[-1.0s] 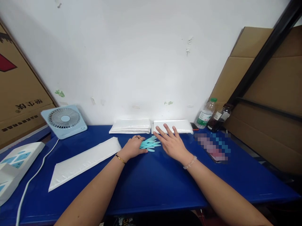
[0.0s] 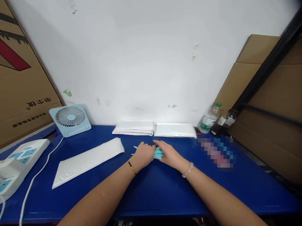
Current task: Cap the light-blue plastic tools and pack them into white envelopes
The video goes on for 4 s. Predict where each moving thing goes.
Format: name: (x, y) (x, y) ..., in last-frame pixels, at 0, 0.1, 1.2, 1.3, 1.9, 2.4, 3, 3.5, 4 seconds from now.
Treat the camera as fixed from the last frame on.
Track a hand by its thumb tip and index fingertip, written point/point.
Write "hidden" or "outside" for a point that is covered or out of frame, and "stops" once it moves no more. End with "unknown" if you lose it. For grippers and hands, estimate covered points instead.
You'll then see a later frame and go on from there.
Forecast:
white padded envelope: (89, 161) (89, 161) (91, 162) (88, 167) (141, 162) (138, 161) (134, 162) (133, 162) (130, 163)
bunch of light-blue plastic tools: (157, 153) (158, 150) (157, 148) (158, 146) (171, 142) (173, 157) (170, 157) (166, 155) (166, 158)
left hand: (153, 155)/(154, 149) (153, 153)/(153, 149) (113, 154)/(112, 137) (103, 156)/(104, 146) (144, 182)/(150, 148) (154, 171)/(155, 153) (153, 174)/(154, 155) (153, 168)/(153, 152) (152, 169)/(153, 151)
right hand: (159, 158)/(154, 140) (157, 159)/(156, 137) (168, 151)/(166, 149) (169, 150)/(168, 148) (179, 148)/(178, 146) (185, 158)/(183, 155) (183, 155)/(181, 154) (179, 156)/(177, 153) (179, 157)/(175, 154)

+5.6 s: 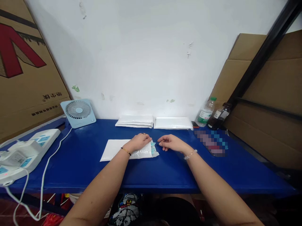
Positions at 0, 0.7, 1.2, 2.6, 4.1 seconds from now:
white padded envelope: hidden (150, 120) (158, 138) (138, 116) (141, 115)
white padded envelope: (173, 122) (173, 122) (173, 122) (174, 121) (162, 120)
right hand: (159, 143)/(158, 143) (168, 131)/(161, 129) (164, 144)/(169, 120) (190, 124)/(196, 121) (175, 126)/(170, 125)

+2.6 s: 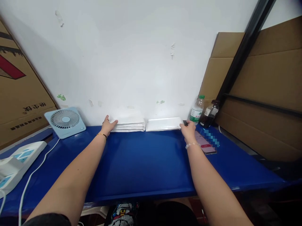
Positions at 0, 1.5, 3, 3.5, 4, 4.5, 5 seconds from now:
white padded envelope: (165, 123) (149, 124) (110, 147) (106, 146) stops
left hand: (118, 121)/(108, 116) (136, 107)/(126, 102) (140, 150)/(138, 132) (150, 145)/(151, 141) (145, 140)/(144, 144) (147, 141)/(148, 137) (147, 142)/(147, 143)
right hand: (181, 125)/(186, 121) (166, 128)/(160, 127) (158, 134)/(161, 138) (156, 144)/(156, 144) (160, 138)/(159, 138) (164, 141)/(163, 140) (159, 142)/(159, 140)

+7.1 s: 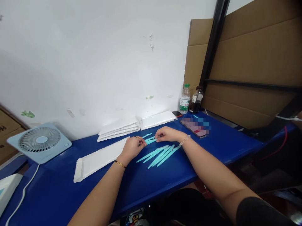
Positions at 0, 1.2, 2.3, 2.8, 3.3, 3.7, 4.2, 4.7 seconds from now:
light-blue plastic tool: hidden (164, 156) (164, 156) (164, 156) (164, 156) (158, 156) (152, 146) (145, 141)
light-blue plastic tool: hidden (159, 157) (159, 157) (152, 145) (144, 141) hidden hidden hidden
left hand: (145, 144)/(144, 145) (146, 141)/(144, 142) (144, 142)/(142, 140) (146, 145)/(146, 149) (141, 141)/(140, 143) (154, 149)/(152, 148) (147, 147)/(146, 152) (141, 142)/(139, 145)
right hand: (157, 142)/(156, 140) (163, 144)/(163, 142) (166, 148)/(165, 143) (162, 143)/(163, 142) (163, 137)/(164, 136) (168, 151)/(167, 148) (161, 144)/(161, 144) (165, 136)/(164, 137)

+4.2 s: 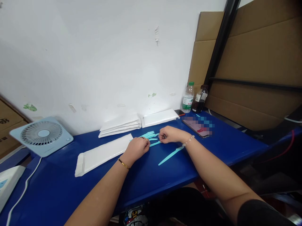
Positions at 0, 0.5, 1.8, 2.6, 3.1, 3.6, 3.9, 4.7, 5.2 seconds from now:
light-blue plastic tool: (171, 156) (171, 156) (146, 132) (149, 132) (155, 144) (155, 151) stops
light-blue plastic tool: (154, 144) (147, 139) hidden hidden hidden hidden hidden hidden hidden
light-blue plastic tool: hidden hidden hidden hidden hidden (150, 139) (153, 143) (153, 144) (156, 147)
left hand: (148, 145)/(147, 149) (142, 140)/(141, 142) (140, 135)/(141, 138) (144, 134)/(146, 141) (152, 146)/(150, 152) (142, 139)/(142, 142) (145, 145)/(145, 148) (148, 146)/(148, 148) (145, 142)/(144, 143)
right hand: (163, 142)/(162, 143) (167, 135)/(166, 135) (166, 127)/(165, 126) (163, 126)/(162, 124) (161, 135)/(160, 134) (165, 138)/(164, 138) (165, 139)/(164, 140) (159, 141)/(159, 143) (169, 140)/(168, 139)

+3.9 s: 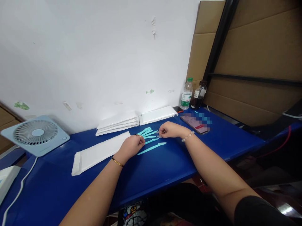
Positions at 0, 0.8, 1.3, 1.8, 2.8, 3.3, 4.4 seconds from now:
left hand: (143, 143)/(143, 146) (146, 143)/(145, 146) (142, 140)/(142, 141) (147, 143)/(143, 144) (148, 143)/(144, 145) (147, 143)/(144, 145) (149, 145)/(147, 146)
right hand: (162, 136)/(162, 137) (157, 139)/(156, 140) (166, 137)/(166, 136) (163, 138)/(162, 137) (159, 143)/(160, 141) (163, 140)/(163, 139) (161, 142)/(159, 142)

